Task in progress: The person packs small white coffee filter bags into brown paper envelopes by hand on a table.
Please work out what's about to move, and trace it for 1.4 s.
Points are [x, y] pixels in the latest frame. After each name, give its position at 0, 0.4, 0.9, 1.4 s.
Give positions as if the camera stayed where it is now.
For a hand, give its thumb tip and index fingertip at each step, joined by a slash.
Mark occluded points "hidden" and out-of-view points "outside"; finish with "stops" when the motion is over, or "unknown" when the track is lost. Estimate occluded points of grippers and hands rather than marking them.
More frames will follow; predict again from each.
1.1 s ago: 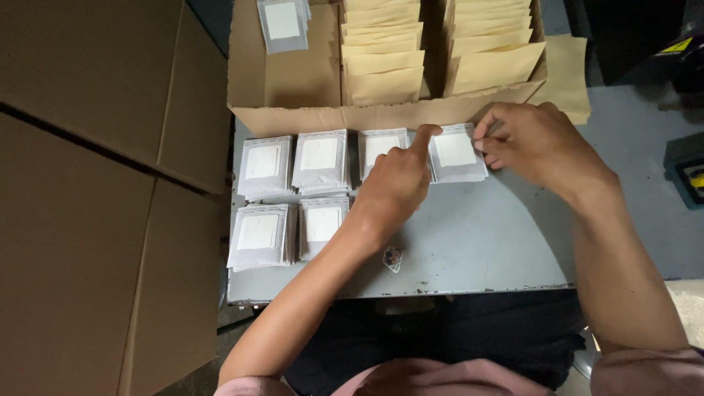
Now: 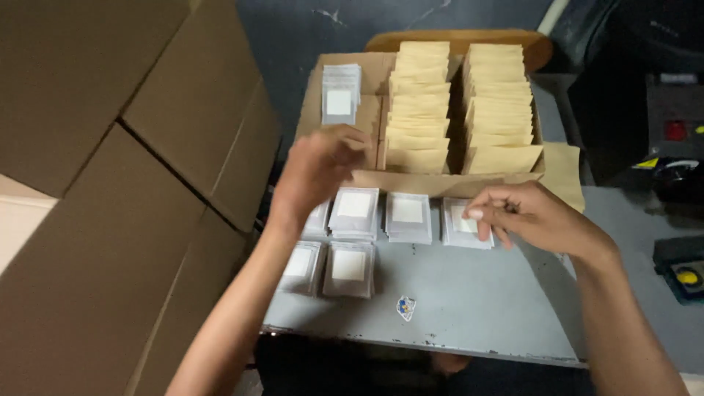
bunch of white filter bags: [340, 95] [340, 95] [329, 99] [327, 104]
left hand: [364, 158]/[364, 148] [339, 107]/[346, 93] [318, 102]/[323, 83] [317, 105]/[327, 94]
right hand: [477, 216]/[467, 226] [393, 115]/[386, 112] [350, 99]/[346, 89] [342, 74]/[344, 80]

